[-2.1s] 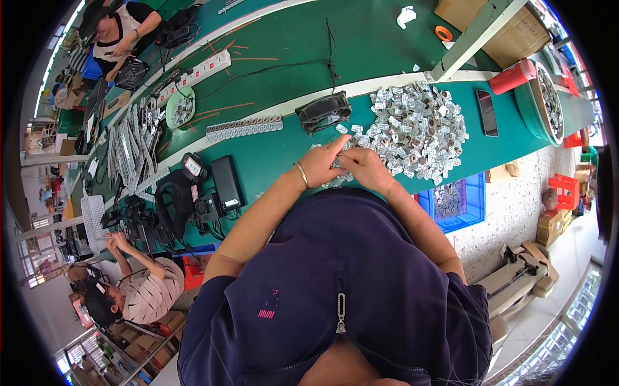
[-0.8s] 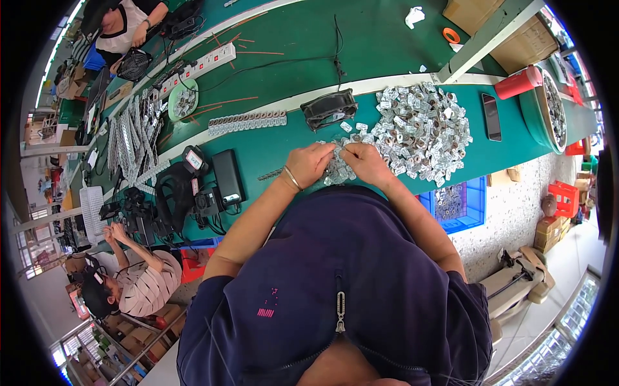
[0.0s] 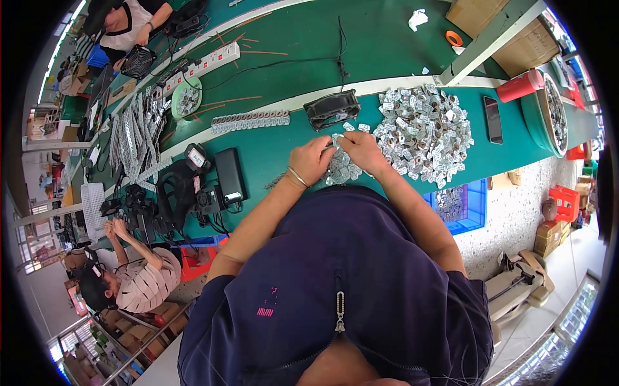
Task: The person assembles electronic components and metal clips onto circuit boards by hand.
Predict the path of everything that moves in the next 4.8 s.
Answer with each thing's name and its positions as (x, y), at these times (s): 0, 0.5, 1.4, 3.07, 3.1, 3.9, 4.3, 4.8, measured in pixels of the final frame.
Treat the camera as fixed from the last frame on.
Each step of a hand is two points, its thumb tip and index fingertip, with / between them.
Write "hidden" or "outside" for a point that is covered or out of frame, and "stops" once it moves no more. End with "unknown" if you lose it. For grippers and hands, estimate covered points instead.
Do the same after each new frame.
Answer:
small white circuit board: hidden hidden (339, 159) (341, 139) (341, 139) (348, 143) hidden hidden
left hand: (333, 149)/(330, 139) (347, 162)/(346, 151) (347, 173)/(351, 153) (335, 149)/(332, 139) (335, 149)/(333, 139) (343, 153)/(340, 143) (346, 158)/(347, 139) (345, 175)/(352, 145)
right hand: (340, 139)/(347, 148) (360, 148)/(364, 154) (347, 160)/(352, 164) (345, 141)/(351, 147) (345, 140)/(350, 146) (350, 144)/(354, 154) (359, 149)/(361, 154) (343, 162)/(347, 165)

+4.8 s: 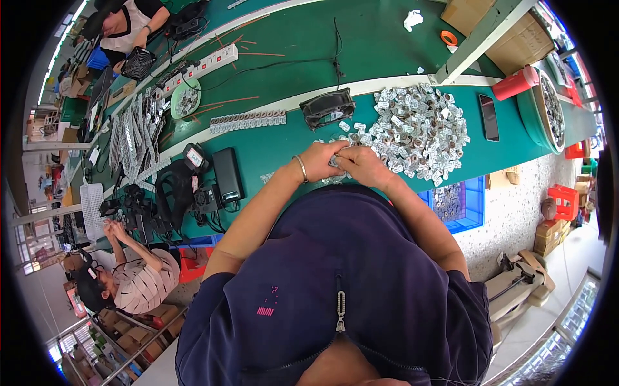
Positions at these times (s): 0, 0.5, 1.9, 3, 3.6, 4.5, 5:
metal clip strip: (270, 178) (296, 178) (276, 168) hidden (328, 151) (322, 140) (278, 165)
small white circuit board: (335, 160) (337, 152) (337, 143) hidden hidden hidden hidden
left hand: (342, 173)/(348, 144) (335, 164)/(332, 168) (330, 148)/(331, 139) (343, 157)/(344, 132) (334, 161)/(333, 154) (329, 147)/(330, 138) (330, 147)/(331, 138)
right hand: (339, 160)/(344, 164) (345, 151)/(353, 158) (339, 145)/(344, 151) (346, 148)/(349, 152) (341, 152)/(345, 156) (343, 146)/(349, 157) (341, 143)/(346, 151)

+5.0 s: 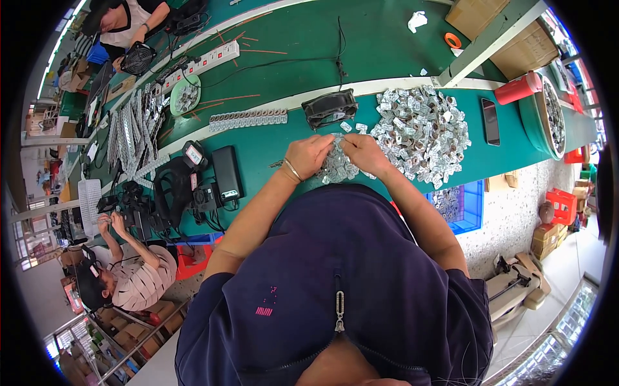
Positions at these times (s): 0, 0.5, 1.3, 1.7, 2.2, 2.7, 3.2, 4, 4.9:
metal clip strip: (279, 164) (280, 169) hidden hidden hidden (299, 181) hidden hidden hidden
small white circuit board: hidden hidden hidden (333, 159) (343, 159) (338, 157) (340, 145) (332, 136) hidden
left hand: (331, 147)/(333, 138) (331, 142)/(328, 130) (344, 160)/(345, 132) (340, 174)/(347, 140) (352, 175)/(356, 144) (335, 168)/(331, 173) (334, 153)/(334, 143) (328, 143)/(325, 134) (340, 175)/(351, 138)
right hand: (342, 144)/(347, 152) (341, 133)/(348, 141) (350, 146)/(351, 151) (338, 159)/(340, 162) (345, 157)/(352, 162) (341, 153)/(347, 164) (343, 148)/(351, 159) (334, 136)/(339, 147) (338, 163)/(340, 166)

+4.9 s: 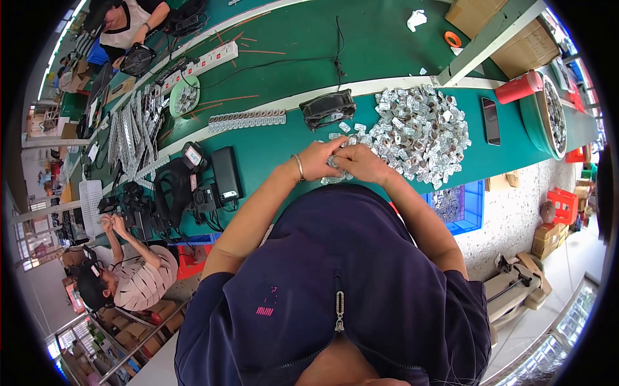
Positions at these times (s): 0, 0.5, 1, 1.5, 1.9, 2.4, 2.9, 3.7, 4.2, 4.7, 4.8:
metal clip strip: hidden (305, 178) (327, 142) hidden hidden hidden hidden (325, 153) (321, 142) hidden hidden
small white circuit board: (332, 161) (334, 153) (339, 143) (333, 140) (329, 139) (331, 135) hidden hidden hidden hidden hidden
left hand: (339, 175)/(349, 138) (333, 167)/(333, 163) (329, 149)/(327, 142) (325, 149)/(327, 138) (322, 144)/(323, 134) (325, 145)/(323, 134) (338, 157)/(337, 139) (331, 164)/(326, 164) (320, 149)/(321, 142) stops
right hand: (337, 164)/(339, 167) (338, 155)/(345, 159) (342, 147)/(348, 158) (336, 145)/(342, 151) (332, 138)/(339, 144) (332, 134)/(337, 145) (350, 144)/(352, 150) (337, 151)/(343, 156) (338, 145)/(344, 155) (332, 143)/(340, 149) (332, 142)/(339, 148)

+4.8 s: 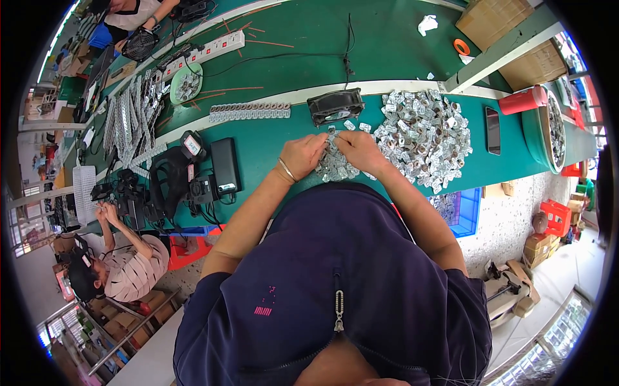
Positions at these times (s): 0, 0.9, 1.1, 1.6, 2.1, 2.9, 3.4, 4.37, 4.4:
small white circuit board: hidden hidden hidden (335, 158) (337, 152) (338, 143) (338, 135) (327, 134) (327, 134)
left hand: (324, 146)/(326, 136) (328, 144)/(327, 136) (338, 150)/(338, 141) (345, 172)/(355, 137) (335, 163)/(331, 167) (330, 150)/(333, 140) (333, 144)/(332, 132) (322, 142)/(319, 134) (322, 142)/(320, 135)
right hand: (337, 140)/(343, 147) (336, 133)/(342, 147) (346, 147)/(352, 156) (342, 158)/(345, 163) (344, 154)/(350, 161) (343, 147)/(350, 155) (343, 136)/(349, 143) (330, 134)/(333, 142) (330, 134)/(333, 143)

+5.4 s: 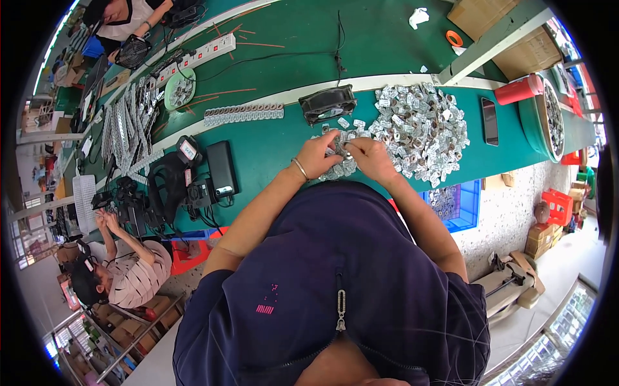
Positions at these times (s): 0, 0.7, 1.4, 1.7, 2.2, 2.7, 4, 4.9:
metal clip strip: hidden (321, 167) (321, 169) hidden hidden hidden (328, 151) hidden
small white circuit board: hidden (332, 152) (333, 158) (335, 143) (333, 140) (332, 134) hidden hidden
left hand: (341, 160)/(340, 135) (327, 159)/(328, 160) (326, 163)/(326, 169) (325, 149)/(327, 139) (326, 145)/(327, 136) (328, 143)/(325, 134) (333, 161)/(335, 149) (329, 151)/(331, 140)
right hand: (350, 147)/(351, 151) (338, 152)/(346, 159) (334, 155)/(342, 166) (339, 146)/(349, 155) (336, 142)/(344, 148) (335, 136)/(340, 143) (339, 153)/(346, 158) (340, 146)/(348, 153)

